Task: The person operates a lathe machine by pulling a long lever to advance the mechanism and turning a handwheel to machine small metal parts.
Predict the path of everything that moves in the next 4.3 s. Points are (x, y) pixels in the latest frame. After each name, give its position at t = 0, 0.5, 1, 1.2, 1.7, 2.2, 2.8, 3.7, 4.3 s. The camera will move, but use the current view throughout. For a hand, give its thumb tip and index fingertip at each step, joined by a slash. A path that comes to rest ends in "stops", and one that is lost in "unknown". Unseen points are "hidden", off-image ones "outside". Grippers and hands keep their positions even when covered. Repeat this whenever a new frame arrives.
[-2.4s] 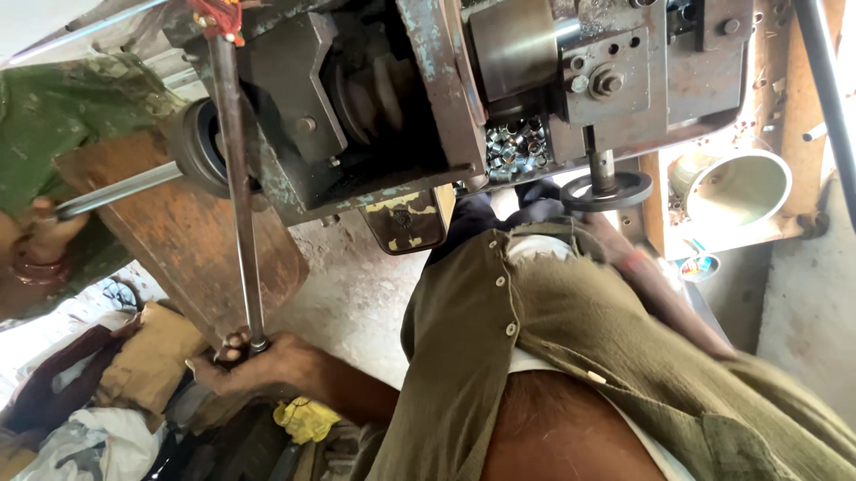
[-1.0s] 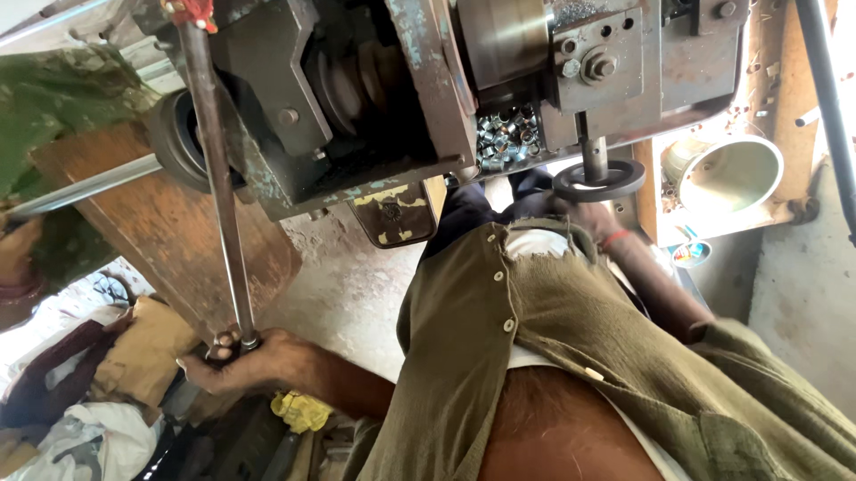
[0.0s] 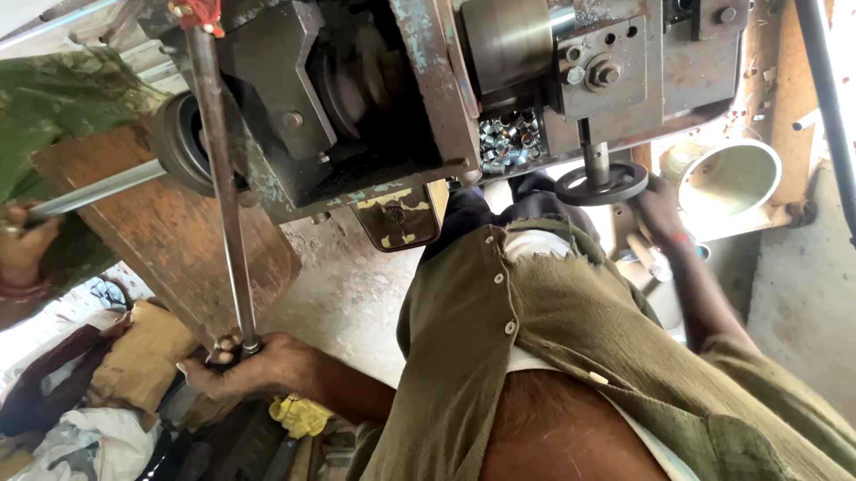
right hand: (607, 199)/(597, 194) (686, 173)/(643, 175) (678, 175)/(642, 200) (576, 199)/(571, 198) (584, 205)/(579, 201) (609, 203)/(597, 199) (681, 167)/(633, 178) (619, 195)/(607, 199) (575, 211)/(572, 191)

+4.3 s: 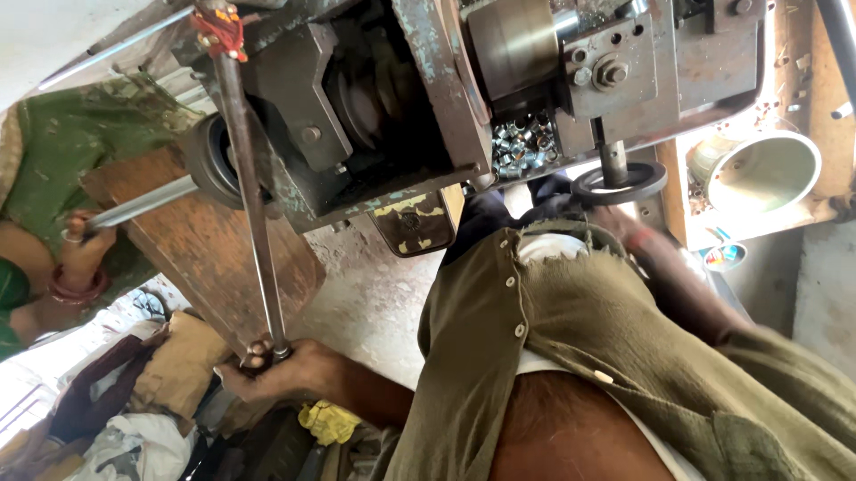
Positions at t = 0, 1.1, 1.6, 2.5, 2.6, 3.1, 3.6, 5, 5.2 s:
long steel lever: (251, 198) (254, 199) (256, 197) (270, 197) (271, 192) (271, 205) (316, 231) (291, 211) (294, 218)
black handwheel: (619, 183) (623, 182) (623, 177) (613, 183) (612, 179) (586, 202) (575, 239) stops
left hand: (223, 375)/(241, 364) (222, 372)/(244, 367) (228, 374)/(248, 369) (274, 368)/(279, 356) (279, 363)/(276, 352) (326, 315)/(329, 309) (353, 317)/(335, 293) (358, 312)/(362, 291) (360, 313)/(365, 292)
right hand: (593, 216)/(588, 196) (699, 151)/(663, 186) (585, 195)/(592, 202) (570, 196)/(564, 194) (575, 196)/(568, 192) (639, 237)/(638, 233) outside (592, 37)/outside (592, 10)/outside

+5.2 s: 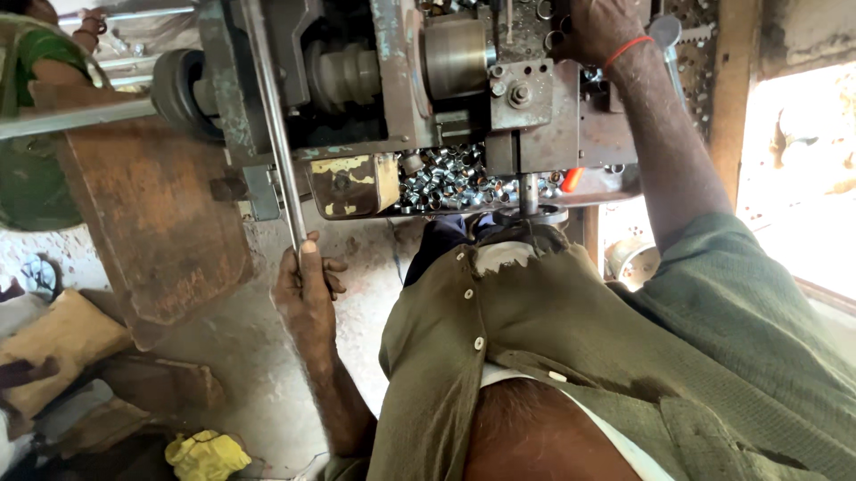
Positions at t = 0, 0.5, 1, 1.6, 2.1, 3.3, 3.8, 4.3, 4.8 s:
long steel lever: (274, 110) (283, 110) (282, 116) (286, 115) (281, 109) (315, 113) (325, 119) stops
left hand: (310, 246)/(319, 236) (313, 245)/(325, 236) (311, 247)/(326, 243) (311, 244)/(327, 247) (311, 245)/(327, 248) (328, 219)/(307, 200) (530, 413)/(562, 397) unknown
right hand: (554, 58)/(565, 21) (539, 45)/(539, 13) (530, 19)/(528, 18) (540, 21)/(537, 14) outside outside outside unknown

